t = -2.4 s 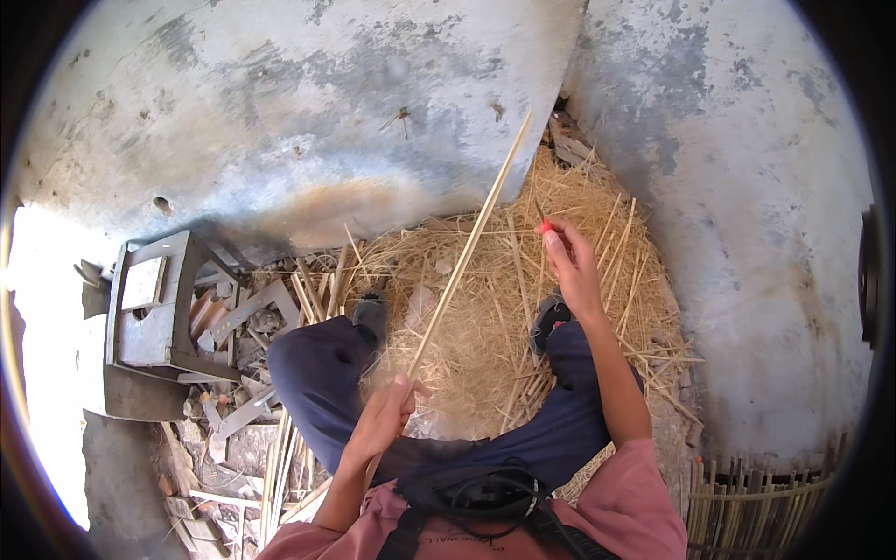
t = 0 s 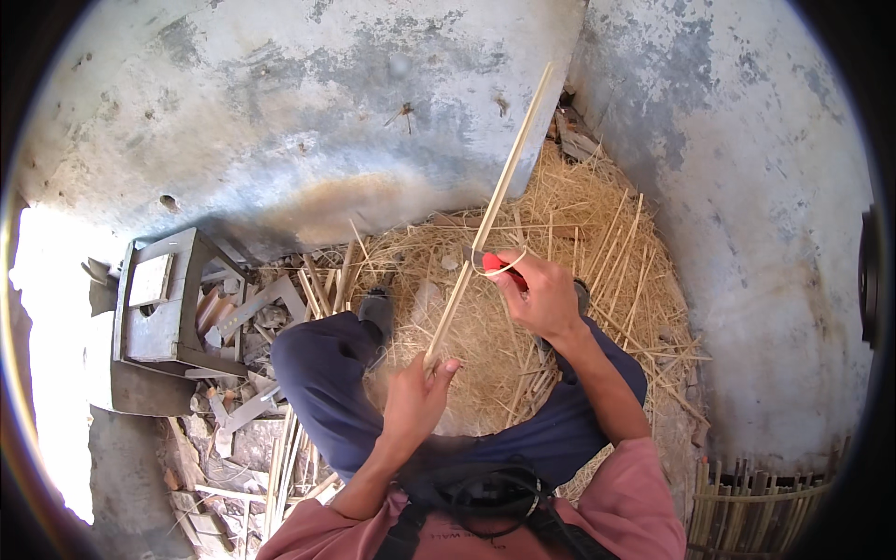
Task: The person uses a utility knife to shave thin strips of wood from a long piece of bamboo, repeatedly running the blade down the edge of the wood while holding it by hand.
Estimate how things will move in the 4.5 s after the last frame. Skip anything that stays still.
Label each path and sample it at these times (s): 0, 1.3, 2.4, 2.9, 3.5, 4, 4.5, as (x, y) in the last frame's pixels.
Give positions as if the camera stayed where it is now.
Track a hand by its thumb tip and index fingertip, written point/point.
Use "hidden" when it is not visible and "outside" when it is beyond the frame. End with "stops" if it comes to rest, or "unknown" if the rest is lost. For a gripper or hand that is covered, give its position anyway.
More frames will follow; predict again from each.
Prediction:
long bamboo strip: (489, 221) (497, 278) (491, 200) (525, 209) (530, 210) (525, 198) (515, 197)
red utility knife: (498, 267) (579, 164) (515, 299) (474, 357) (468, 361) (464, 351) (465, 345)
left hand: (456, 361)/(438, 374) (434, 413)/(421, 423) (429, 359)/(432, 350) (470, 377)/(443, 339) (467, 375)/(444, 343) (460, 358)/(444, 350) (456, 352)/(444, 348)
right hand: (494, 272)/(497, 258) (574, 162)/(577, 163) (506, 312)/(506, 299) (466, 373)/(469, 352) (458, 376)/(463, 353) (456, 364)/(462, 341) (456, 358)/(464, 336)

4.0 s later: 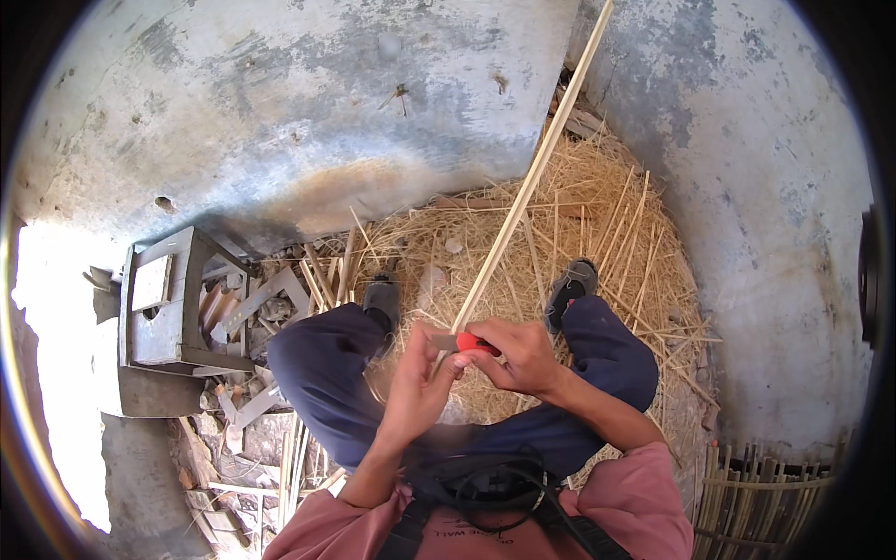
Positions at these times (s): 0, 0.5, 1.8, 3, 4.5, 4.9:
long bamboo strip: (532, 179) (521, 178) (511, 172) (512, 176) (521, 173) (532, 191)
red utility knife: (470, 343) (472, 337) (473, 336) (478, 336) (484, 326) (522, 283)
left hand: (467, 351)/(450, 342) (462, 344)/(450, 340) (464, 344)/(454, 342) (471, 349)/(460, 319) (468, 339)/(460, 338) (467, 353)/(457, 334)
right hand: (463, 357)/(468, 332) (462, 351)/(471, 327) (466, 351)/(471, 327) (472, 351)/(476, 330) (475, 336)/(484, 319) (506, 295)/(515, 278)

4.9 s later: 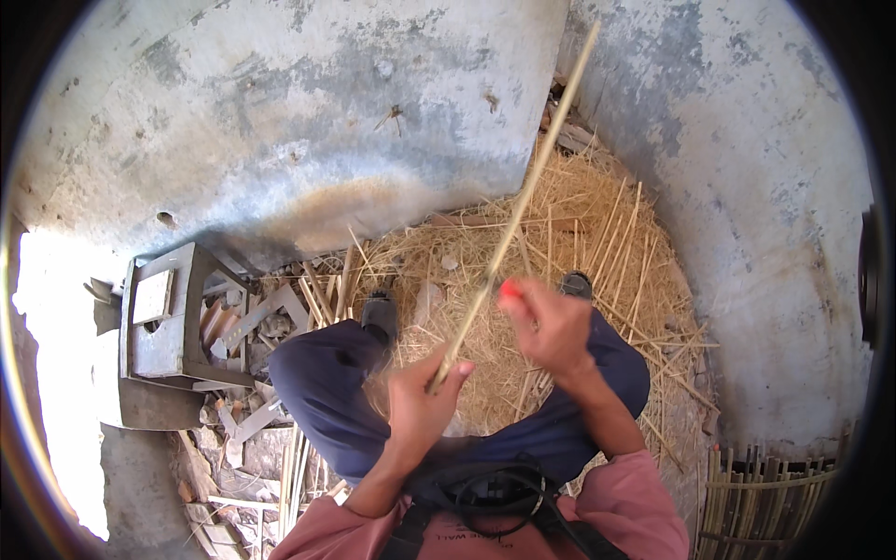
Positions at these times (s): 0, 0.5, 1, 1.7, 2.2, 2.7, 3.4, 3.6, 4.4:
long bamboo strip: (521, 206) (520, 231) (519, 265) (461, 221) (524, 204) (526, 207) (520, 195) (520, 195) (514, 189)
red utility knife: (512, 294) (538, 255) (586, 191) (558, 237) (502, 331) (475, 355) (468, 351) (468, 353) (468, 344)
left hand: (461, 362)/(452, 344) (448, 375)/(441, 355) (436, 404)/(429, 387) (418, 377)/(405, 355) (458, 367)/(447, 329) (467, 373)/(456, 328) (461, 368)/(453, 338) (461, 368)/(451, 338) (462, 355)/(451, 348)
right hand: (497, 305)/(505, 289) (529, 260)/(536, 249) (581, 189)/(585, 190) (543, 248)/(548, 243) (489, 347)/(490, 326) (465, 372)/(467, 350) (462, 364)/(464, 341) (463, 365)/(464, 341) (463, 357)/(464, 331)

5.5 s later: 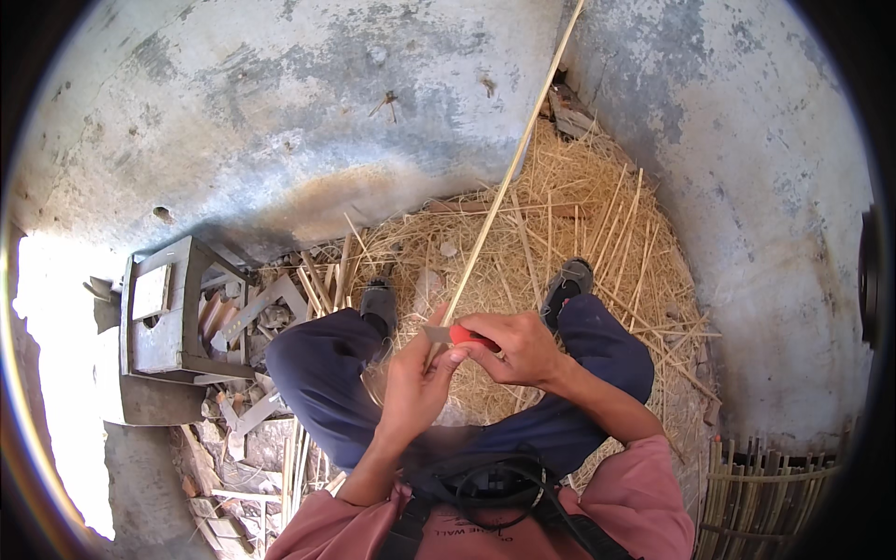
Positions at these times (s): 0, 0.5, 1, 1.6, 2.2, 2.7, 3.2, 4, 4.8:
long bamboo strip: (507, 179) (506, 177) (514, 178) (511, 209) (508, 223) (481, 256) (470, 247) (501, 265) (497, 278)
red utility knife: (466, 335) (464, 333) (466, 325) (511, 270) (537, 222) (616, 161) (553, 204) (580, 208) (580, 211)
left hand: (463, 347)/(447, 313) (458, 343)/(449, 327) (459, 337)/(455, 347) (454, 359)/(444, 332) (437, 366)/(435, 344) (399, 396)/(410, 386) (394, 367)/(424, 387) (422, 372)/(444, 394) (419, 372)/(447, 391)
right hand: (461, 349)/(461, 325) (454, 351)/(462, 325) (458, 340)/(465, 314) (501, 277)/(509, 262) (525, 227)/(530, 217) (608, 157)/(608, 155) (538, 212)/(533, 206) (557, 191)/(552, 181) (558, 194)/(556, 186)

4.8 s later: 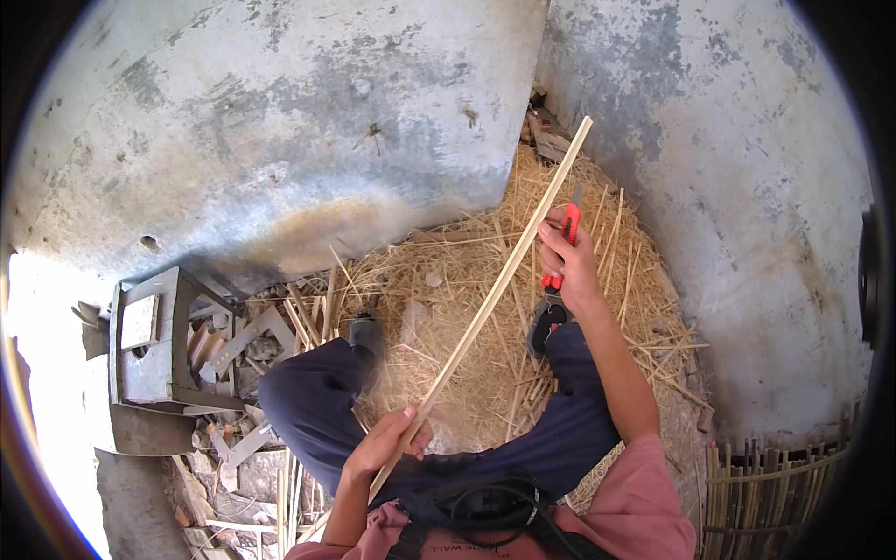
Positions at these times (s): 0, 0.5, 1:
long bamboo strip: (484, 311) (468, 298) (480, 260)
red utility knife: (564, 241) (548, 256) (476, 330)
left hand: (411, 404)/(440, 421) (408, 391)/(433, 419) (419, 375)/(438, 390)
right hand: (542, 226)/(540, 217) (539, 238)/(528, 235) (467, 342)/(471, 324)

